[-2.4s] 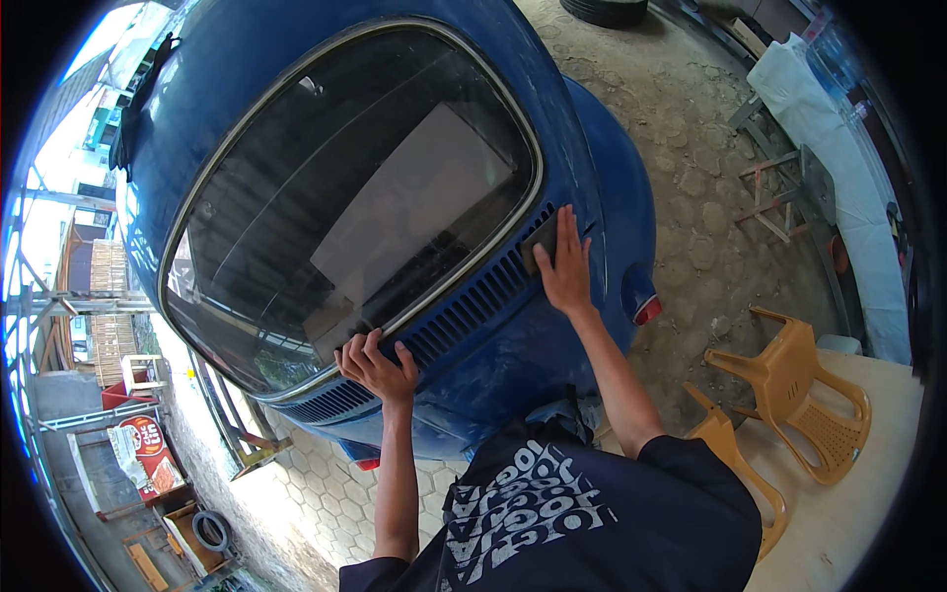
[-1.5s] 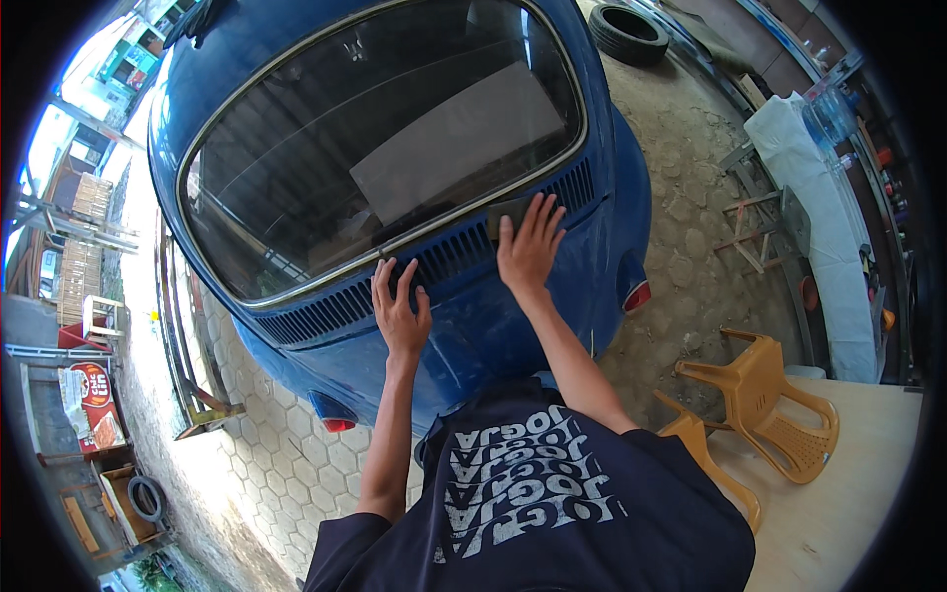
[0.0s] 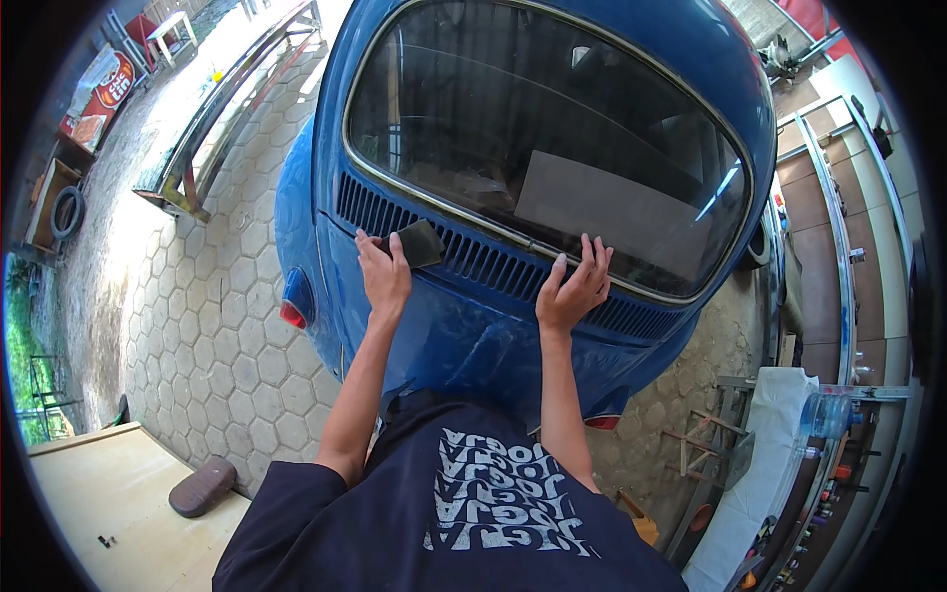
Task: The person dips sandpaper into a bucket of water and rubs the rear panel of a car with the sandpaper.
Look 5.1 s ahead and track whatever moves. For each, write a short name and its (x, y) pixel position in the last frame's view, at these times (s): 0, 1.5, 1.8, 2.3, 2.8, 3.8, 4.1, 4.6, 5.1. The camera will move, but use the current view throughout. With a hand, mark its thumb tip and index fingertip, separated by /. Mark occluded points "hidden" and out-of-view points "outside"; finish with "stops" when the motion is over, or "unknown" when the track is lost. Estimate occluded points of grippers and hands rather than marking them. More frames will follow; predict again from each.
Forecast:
folded dark sandpaper sheet: (416, 246) (358, 203) (358, 226) (341, 213) (339, 197) (344, 221) (357, 213) (341, 223) (351, 259)
left hand: (397, 239)/(369, 225) (352, 190)/(332, 176) (363, 207)/(328, 211) (347, 197)/(327, 198) (338, 189)/(320, 189) (353, 209)/(331, 202) (363, 203)/(337, 193) (345, 207)/(324, 206) (351, 266)/(342, 243)
right hand: (563, 258)/(581, 237) (548, 262)/(561, 242) (548, 262)/(561, 244) (544, 261)/(558, 243) (544, 263)/(557, 245) (551, 265)/(564, 247) (553, 265)/(565, 248) unknown

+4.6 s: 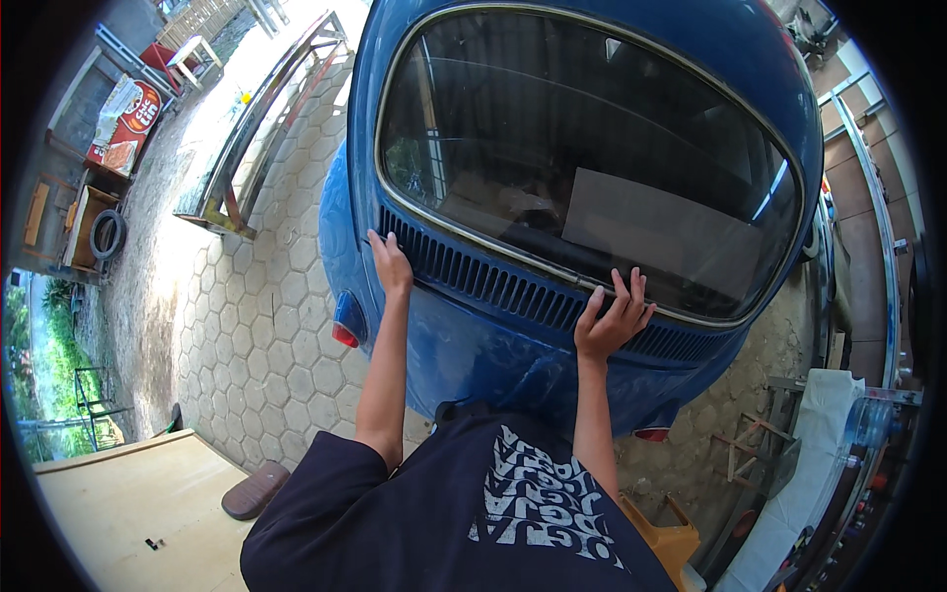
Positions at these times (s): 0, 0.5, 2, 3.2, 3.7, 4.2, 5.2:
folded dark sandpaper sheet: (386, 249) (399, 285) (374, 205) (394, 220) (378, 247) (377, 230) (573, 312)
left hand: (389, 233)/(367, 231) (400, 292)/(389, 269) (400, 200)/(378, 188) (401, 216)/(379, 204) (377, 230)/(366, 227) (379, 221)/(368, 215) (583, 339)/(596, 305)

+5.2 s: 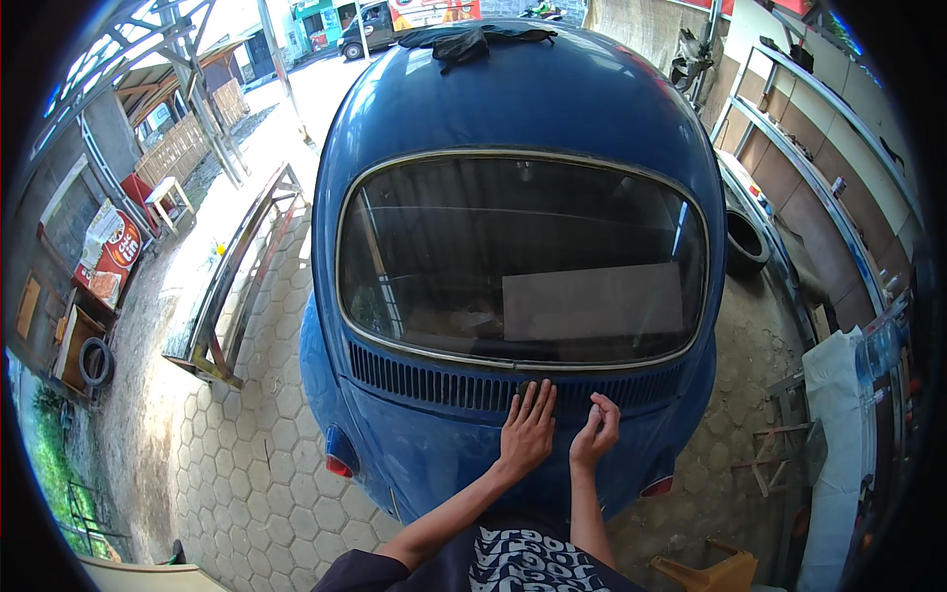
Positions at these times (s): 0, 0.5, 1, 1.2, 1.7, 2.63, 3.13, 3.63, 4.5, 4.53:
folded dark sandpaper sheet: (533, 400) (539, 400) (563, 381) (570, 407) (580, 403) (578, 411) (577, 415) (582, 394) (596, 419) (606, 416)
left hand: (549, 420)/(551, 387) (500, 399)/(505, 373) (491, 399)/(493, 373) (491, 400)/(493, 374) (491, 401)/(493, 375) (495, 400)/(496, 374) (496, 390)/(500, 363) unknown
right hand: (595, 406)/(591, 398) (533, 413)/(548, 390) (544, 378)/(571, 353) (545, 403)/(567, 376) (558, 403)/(580, 376) unknown

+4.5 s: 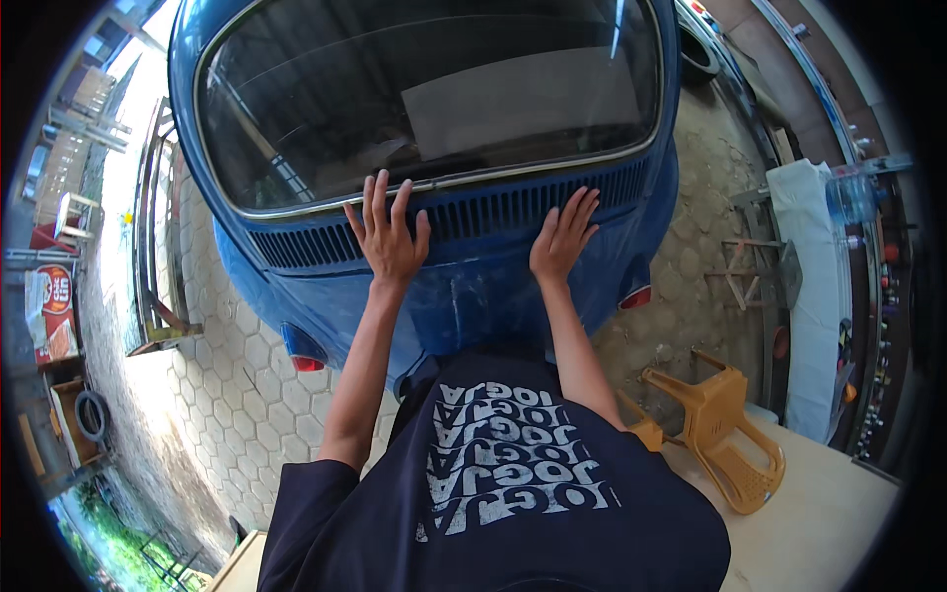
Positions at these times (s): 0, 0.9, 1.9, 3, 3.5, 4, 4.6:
folded dark sandpaper sheet: (570, 222) (635, 213) (611, 190) (649, 178) (654, 111) (639, 173) (626, 173)
right hand: (563, 204)/(593, 186) (642, 198)/(647, 208) (611, 173)/(632, 173) (644, 164)/(651, 161) (650, 109)/(656, 91) (634, 169)/(647, 151) (621, 155)/(642, 146)

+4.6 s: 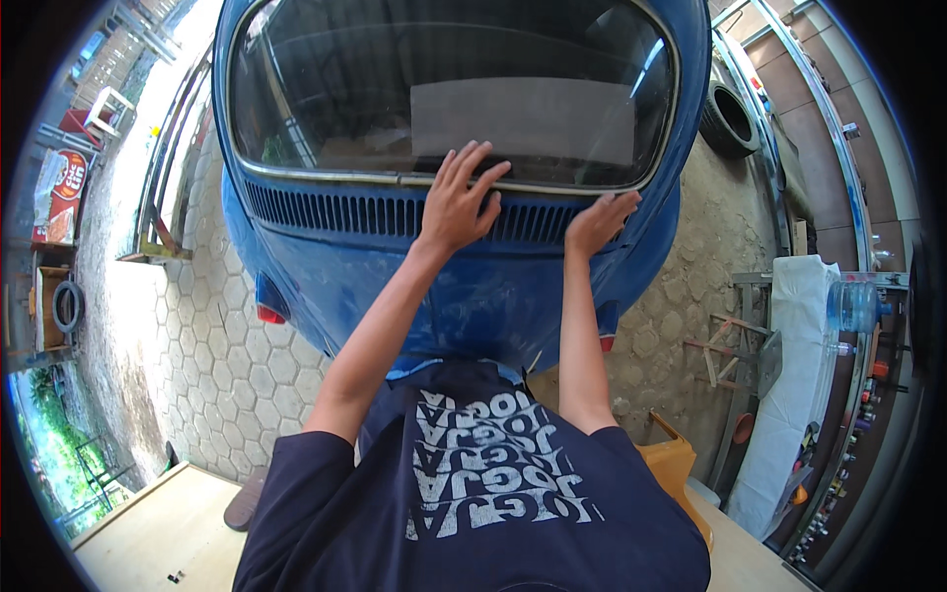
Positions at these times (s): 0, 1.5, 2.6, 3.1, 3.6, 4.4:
folded dark sandpaper sheet: (608, 215) (393, 264) (385, 276) (395, 255) (398, 240) (392, 239)
left hand: (497, 195)/(508, 165) (394, 281)/(398, 266) (352, 271)/(348, 250) (370, 262)/(356, 239) (377, 256)/(364, 231) (378, 256)/(362, 236)
right hand: (606, 195)/(632, 192) (399, 245)/(397, 233) (405, 262)/(412, 235) (418, 248)/(424, 244) (419, 242)/(436, 229) (420, 247)/(431, 226)

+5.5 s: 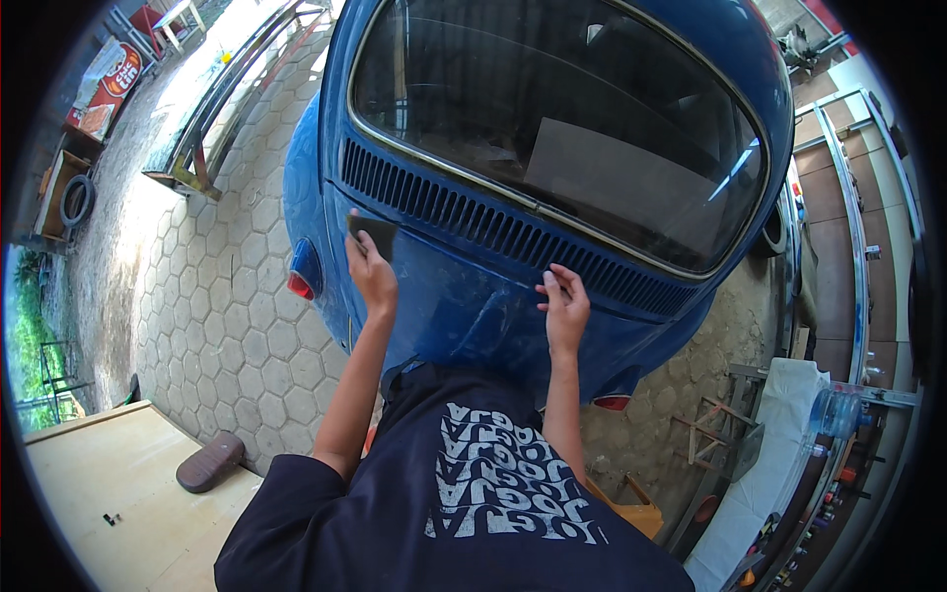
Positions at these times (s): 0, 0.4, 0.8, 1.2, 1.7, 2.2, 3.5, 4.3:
folded dark sandpaper sheet: (373, 235) (442, 260) (386, 230) (450, 266) (462, 266) (485, 274) (470, 279) (536, 302)
left hand: (362, 233)/(356, 212) (451, 263)/(436, 230) (399, 237)/(374, 215) (448, 270)/(435, 233) (453, 285)/(469, 260) (471, 306)/(486, 274) (440, 277)/(458, 260) (502, 307)/(520, 287)
right hand: (549, 275)/(552, 267) (592, 286)/(595, 281) (585, 293)/(592, 287) (584, 294)/(593, 286) (581, 295)/(591, 286) (521, 291)/(523, 284) (490, 297)/(490, 276) (560, 316)/(554, 299)

